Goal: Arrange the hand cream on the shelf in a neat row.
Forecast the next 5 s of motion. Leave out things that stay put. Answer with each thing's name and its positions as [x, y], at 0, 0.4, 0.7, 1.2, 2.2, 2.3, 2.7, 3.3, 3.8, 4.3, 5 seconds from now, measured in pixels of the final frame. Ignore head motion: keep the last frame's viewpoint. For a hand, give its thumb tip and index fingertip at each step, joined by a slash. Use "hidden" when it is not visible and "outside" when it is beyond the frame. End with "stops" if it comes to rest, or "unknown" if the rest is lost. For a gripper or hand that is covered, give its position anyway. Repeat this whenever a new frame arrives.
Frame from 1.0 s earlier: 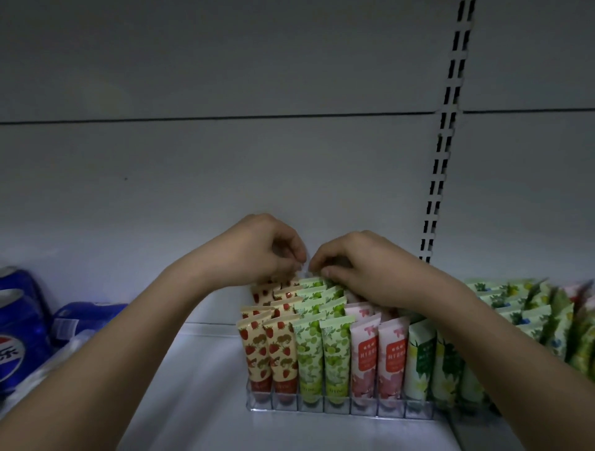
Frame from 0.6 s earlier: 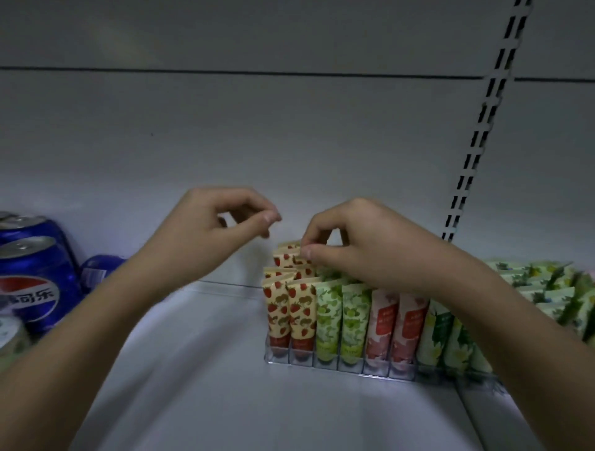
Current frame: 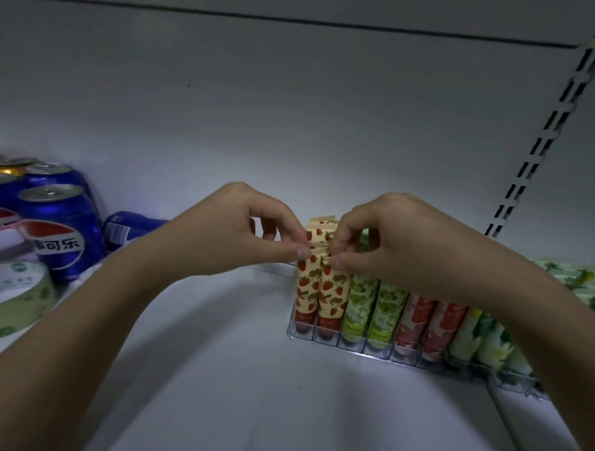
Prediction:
left hand: [313, 249]/[314, 247] [306, 252]/[315, 248] [305, 218]/[312, 220] [310, 241]/[311, 240] [314, 240]/[315, 237] [313, 239]/[315, 237] [308, 224]/[315, 212] [296, 223]/[304, 211] [304, 227]/[316, 222] [288, 195]/[300, 192] outside/[588, 324]
right hand: [324, 260]/[333, 263] [329, 255]/[338, 259] [347, 221]/[350, 231] [335, 235]/[339, 244] [336, 235]/[337, 246] [338, 228]/[339, 242] [336, 221]/[334, 225] [339, 214]/[333, 213] [339, 214]/[328, 220] [358, 201]/[345, 205] outside

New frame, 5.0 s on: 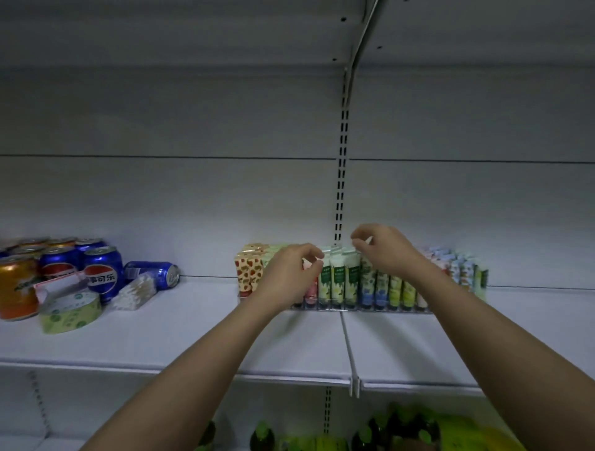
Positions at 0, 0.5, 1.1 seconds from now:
left hand: [321, 258]/[325, 255] [380, 255]/[375, 248] [386, 256]/[381, 258]
right hand: [354, 239]/[349, 239] [401, 253]/[397, 250] [395, 257]/[397, 258]

